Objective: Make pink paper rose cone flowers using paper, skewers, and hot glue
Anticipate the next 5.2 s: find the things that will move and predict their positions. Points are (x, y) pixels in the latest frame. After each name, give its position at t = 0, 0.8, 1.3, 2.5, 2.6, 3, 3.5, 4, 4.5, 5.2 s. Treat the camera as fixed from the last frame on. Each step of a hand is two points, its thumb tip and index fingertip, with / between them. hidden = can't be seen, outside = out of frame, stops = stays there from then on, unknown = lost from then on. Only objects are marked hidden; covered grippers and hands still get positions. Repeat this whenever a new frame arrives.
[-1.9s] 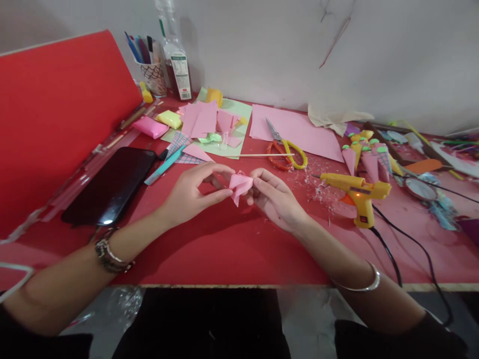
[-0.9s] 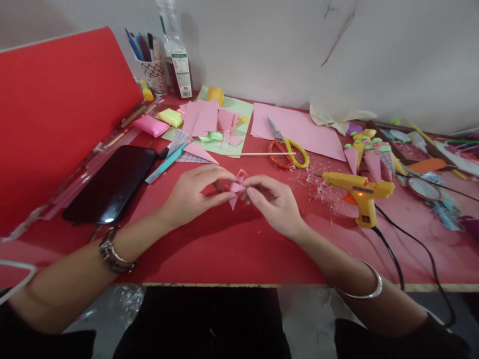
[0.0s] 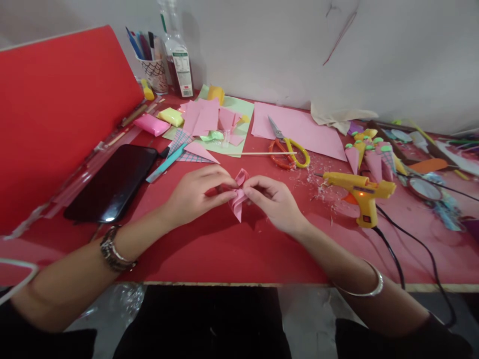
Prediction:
curled pink paper petal stack: (238, 202) (244, 192) (242, 195) (247, 196) (246, 196) (246, 197) (245, 195) (247, 192) (245, 194) (241, 200)
left hand: (237, 192)/(236, 191) (234, 189)/(237, 178) (235, 192)/(236, 185) (236, 195)/(232, 194) (234, 194)/(231, 195) (238, 197)/(229, 197) (239, 195)/(233, 191) (239, 199)/(229, 200) (235, 190)/(232, 196) (234, 190)/(229, 204)
right hand: (244, 188)/(245, 196) (258, 177)/(257, 186) (253, 181)/(253, 189) (255, 178)/(253, 187) (254, 179)/(254, 187) (252, 180)/(252, 189) (255, 178)/(256, 187) (256, 177)/(256, 187) (256, 178)/(256, 187) (254, 180)/(253, 189)

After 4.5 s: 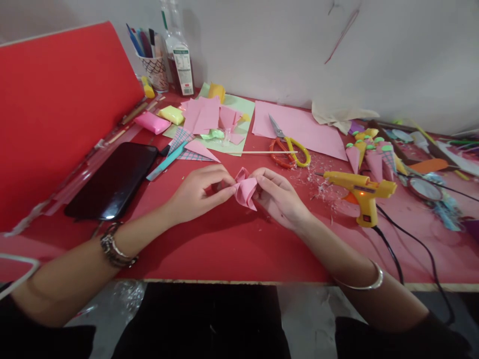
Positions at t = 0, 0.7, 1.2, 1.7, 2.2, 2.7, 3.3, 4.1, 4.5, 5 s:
curled pink paper petal stack: (245, 192) (242, 198) (245, 196) (248, 192) (251, 189) (247, 189) (245, 188) (242, 173) (237, 177) (227, 185)
left hand: (236, 188)/(232, 195) (234, 189)/(229, 202) (233, 187)/(228, 201) (230, 189)/(239, 178) (236, 198)/(241, 178) (237, 193)/(237, 181) (236, 190)/(238, 177) (235, 184)/(231, 176) (233, 183)/(224, 170) (234, 191)/(239, 169)
right hand: (257, 176)/(257, 185) (254, 179)/(254, 187) (255, 178)/(255, 187) (260, 173)/(262, 180) (263, 166)/(266, 178) (255, 172)/(259, 181) (255, 172)/(259, 180) (251, 176)/(249, 180) (247, 179)/(246, 187) (241, 188)/(243, 197)

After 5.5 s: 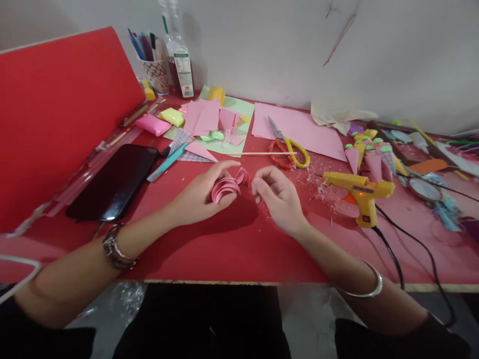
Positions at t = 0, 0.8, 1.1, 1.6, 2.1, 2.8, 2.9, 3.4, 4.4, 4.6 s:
curled pink paper petal stack: (225, 189) (229, 205) (227, 207) (233, 210) (240, 179) (233, 209) (234, 210) (235, 204) stops
curled pink paper petal stack: (242, 177) (242, 177) (242, 177) (242, 177) (260, 176) (250, 185) (244, 188) (242, 196) stops
left hand: (235, 194)/(239, 168) (238, 213)/(249, 180) (236, 214)/(250, 180) (235, 217)/(250, 189) (230, 185)/(229, 184) (226, 195)/(227, 205) (227, 196)/(229, 204) (228, 193)/(231, 200) (235, 202)/(235, 196) (235, 201)/(231, 196)
right hand: (252, 181)/(254, 187) (241, 194)/(236, 193) (239, 197)/(234, 195) (240, 196)/(236, 201) (264, 171)/(267, 172) (255, 178)/(258, 180) (251, 181)/(254, 184) (246, 190)/(250, 190) (248, 196)/(241, 193) (247, 195)/(243, 195)

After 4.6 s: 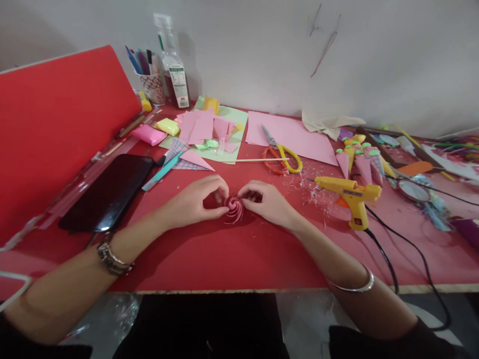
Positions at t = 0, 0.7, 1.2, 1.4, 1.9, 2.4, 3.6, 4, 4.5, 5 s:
curled pink paper petal stack: (232, 211) (234, 211) (231, 205) (231, 203) (231, 205) (228, 202) (226, 207) stops
yellow hot glue gun: (352, 193) (352, 193) (352, 193) (352, 193) (356, 186) (362, 174) (290, 167) (288, 167) (287, 167) (282, 167)
left hand: (229, 208)/(225, 203) (227, 205)/(228, 208) (222, 194)/(224, 198) (217, 194)/(222, 196) (218, 194)/(226, 197) (218, 192)/(225, 195) (218, 195)/(221, 199) (224, 193)/(220, 199) (221, 195)/(223, 200) (226, 197)/(223, 201)
right hand: (241, 201)/(237, 201) (242, 200)/(235, 199) (247, 191)/(241, 189) (279, 200)/(277, 206) (345, 205)/(369, 208) (365, 194)/(368, 181) (303, 192)/(304, 166) (307, 187)/(301, 165) (308, 186)/(303, 168) (303, 185)/(299, 168)

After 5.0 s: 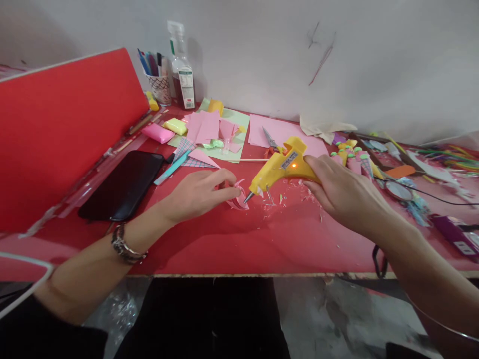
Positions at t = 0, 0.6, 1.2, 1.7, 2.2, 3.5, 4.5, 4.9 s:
curled pink paper petal stack: (237, 199) (236, 192) (230, 189) (223, 191) stops
curled pink paper petal stack: (242, 197) (243, 194) (245, 188) stops
yellow hot glue gun: (286, 165) (332, 167) (338, 186) (338, 185) (339, 184) (343, 120) (348, 92) (353, 91)
long translucent glue stick: hidden hidden hidden hidden hidden (227, 224) (247, 221) (244, 223)
left hand: (237, 190)/(232, 194) (231, 190)/(234, 193) (215, 187)/(217, 193) (138, 148)/(147, 152) unknown
right hand: (304, 181)/(300, 166) (338, 183)/(334, 177) (335, 201)/(332, 201) (335, 201)/(335, 204) (336, 202)/(336, 206) (335, 147)/(329, 143) (333, 136)/(338, 120) (335, 139)/(340, 120)

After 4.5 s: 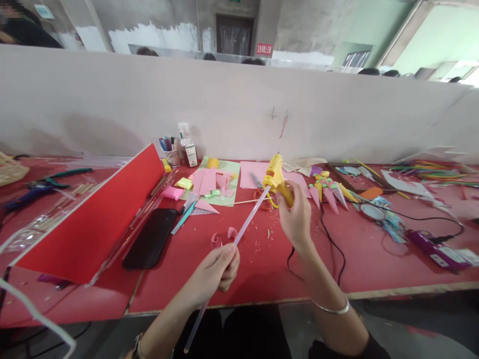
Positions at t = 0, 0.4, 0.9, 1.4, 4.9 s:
yellow hot glue gun: (276, 176) (278, 175) (275, 187) (275, 193) (231, 212)
long translucent glue stick: (229, 257) (229, 259) (225, 259) (226, 273) (285, 147)
left hand: (239, 245)/(231, 267) (240, 243)/(236, 265) (246, 233)/(247, 244) (246, 233)/(244, 251) (255, 183)/(256, 172)
right hand: (281, 193)/(281, 184) (281, 195)/(283, 184) (277, 210)/(281, 197) (274, 217)/(283, 204) (271, 194)/(265, 177)

